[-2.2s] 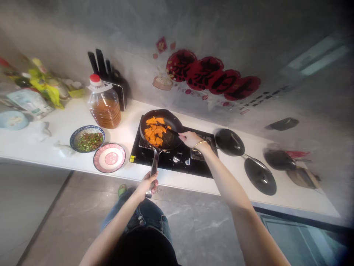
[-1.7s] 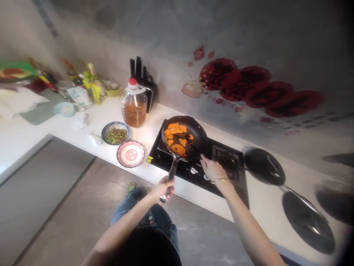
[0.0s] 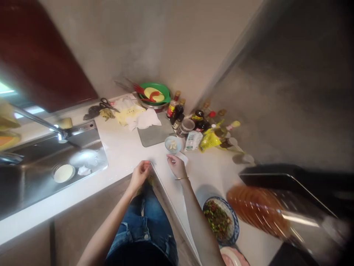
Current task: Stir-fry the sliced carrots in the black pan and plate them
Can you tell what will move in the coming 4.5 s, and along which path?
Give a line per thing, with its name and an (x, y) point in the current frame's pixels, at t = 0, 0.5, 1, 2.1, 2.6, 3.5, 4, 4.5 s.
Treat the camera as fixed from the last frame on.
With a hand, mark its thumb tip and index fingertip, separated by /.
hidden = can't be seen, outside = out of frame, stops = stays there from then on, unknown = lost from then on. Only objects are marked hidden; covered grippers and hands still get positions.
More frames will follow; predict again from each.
black-handled kitchen scissors: (107, 104) (110, 106) (108, 107) (186, 183) (198, 197) outside outside outside
peeled garlic clove: hidden hidden hidden hidden (188, 146) outside outside outside
left hand: (151, 167)/(150, 164) (108, 109)/(109, 105) (106, 106)/(104, 99) (176, 145)/(182, 142) (192, 154)/(192, 139) outside outside outside
right hand: (169, 159)/(165, 156) (143, 149)/(139, 150) (132, 144)/(129, 142) (180, 191)/(180, 192) (201, 206)/(193, 203) unknown

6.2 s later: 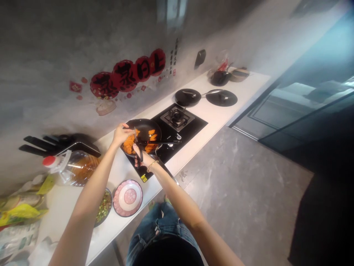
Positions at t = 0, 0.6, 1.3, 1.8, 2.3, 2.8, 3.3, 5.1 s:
left hand: (135, 132)/(128, 127) (134, 130)/(127, 124) (132, 130)/(127, 122) (131, 129)/(125, 120) (133, 130)/(127, 124) (132, 129)/(124, 124) (132, 131)/(126, 126) (131, 132)/(127, 129)
right hand: (132, 145)/(134, 156) (135, 144)/(138, 156) (133, 147)/(139, 158) (134, 146)/(142, 157) (137, 145)/(144, 156) (136, 146)/(142, 158) (136, 147)/(143, 160) (138, 147)/(148, 157)

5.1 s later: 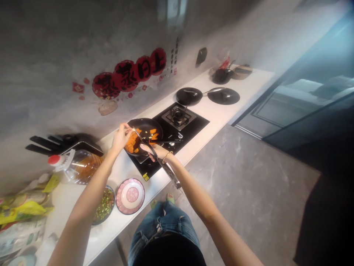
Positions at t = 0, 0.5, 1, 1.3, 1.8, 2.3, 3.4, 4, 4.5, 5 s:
black-handled kitchen scissors: (144, 142) (143, 142) (142, 143) (142, 144) (142, 146) hidden (146, 145) (142, 145) (132, 157) (98, 200)
peeled garlic clove: (133, 129) (130, 127) (130, 129) (130, 130) (129, 133) (129, 134) (135, 134) (131, 133) (109, 147) hidden
left hand: (132, 131)/(129, 129) (131, 128)/(123, 126) (131, 131)/(128, 129) (130, 130)/(128, 128) (128, 134)/(122, 130) (130, 136)/(125, 133) (137, 136)/(133, 135) (134, 133)/(131, 133) (109, 150)/(107, 148) outside

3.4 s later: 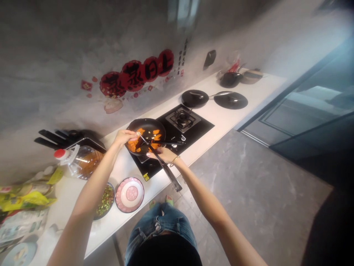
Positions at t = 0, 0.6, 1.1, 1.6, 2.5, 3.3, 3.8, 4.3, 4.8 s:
black spatula: (167, 143) (167, 143) (167, 143) (167, 143) (167, 143) (167, 143) (160, 143) (173, 133) (151, 131)
black-handled kitchen scissors: (148, 145) (145, 144) (133, 156) (97, 196) (79, 249) (62, 242) (70, 242) stops
peeled garlic clove: (138, 134) (134, 132) (113, 144) hidden hidden hidden hidden hidden hidden
left hand: (140, 135)/(136, 134) (137, 132)/(134, 132) (112, 147)/(110, 146) outside outside outside (140, 206)/(148, 202) (170, 174)/(176, 173) (170, 174)/(176, 174)
right hand: (147, 155)/(155, 159) (141, 154)/(152, 158) (128, 172)/(139, 170) (87, 218)/(102, 213) outside/(85, 254) outside/(56, 264) (167, 150)/(171, 142) (182, 131)/(179, 129) (159, 132)/(158, 131)

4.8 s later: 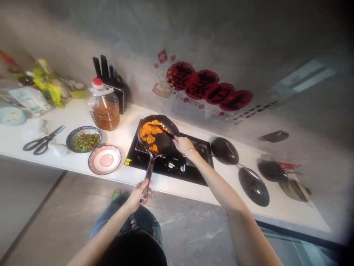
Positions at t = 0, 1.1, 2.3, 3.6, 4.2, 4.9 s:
black spatula: (168, 133) (186, 152) (171, 136) (168, 143) (175, 137) (166, 141)
right hand: (175, 141)/(175, 139) (201, 155)/(198, 152) (175, 143)/(175, 141) (177, 151)/(176, 146) (184, 143)/(182, 140) (175, 152)/(173, 147)

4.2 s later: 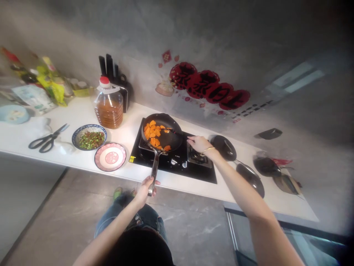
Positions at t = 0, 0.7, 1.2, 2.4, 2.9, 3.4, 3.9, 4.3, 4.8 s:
black spatula: (178, 134) (170, 139) (178, 141) (185, 151) (173, 136) (172, 135) (175, 138) (176, 143) (174, 148)
right hand: (188, 140)/(186, 138) (179, 149)/(177, 144) (190, 146)/(187, 144) (200, 154)/(196, 153) (183, 142)/(181, 139) (179, 144)/(179, 141) (185, 144)/(182, 141) (186, 150)/(182, 146) (188, 157)/(184, 152)

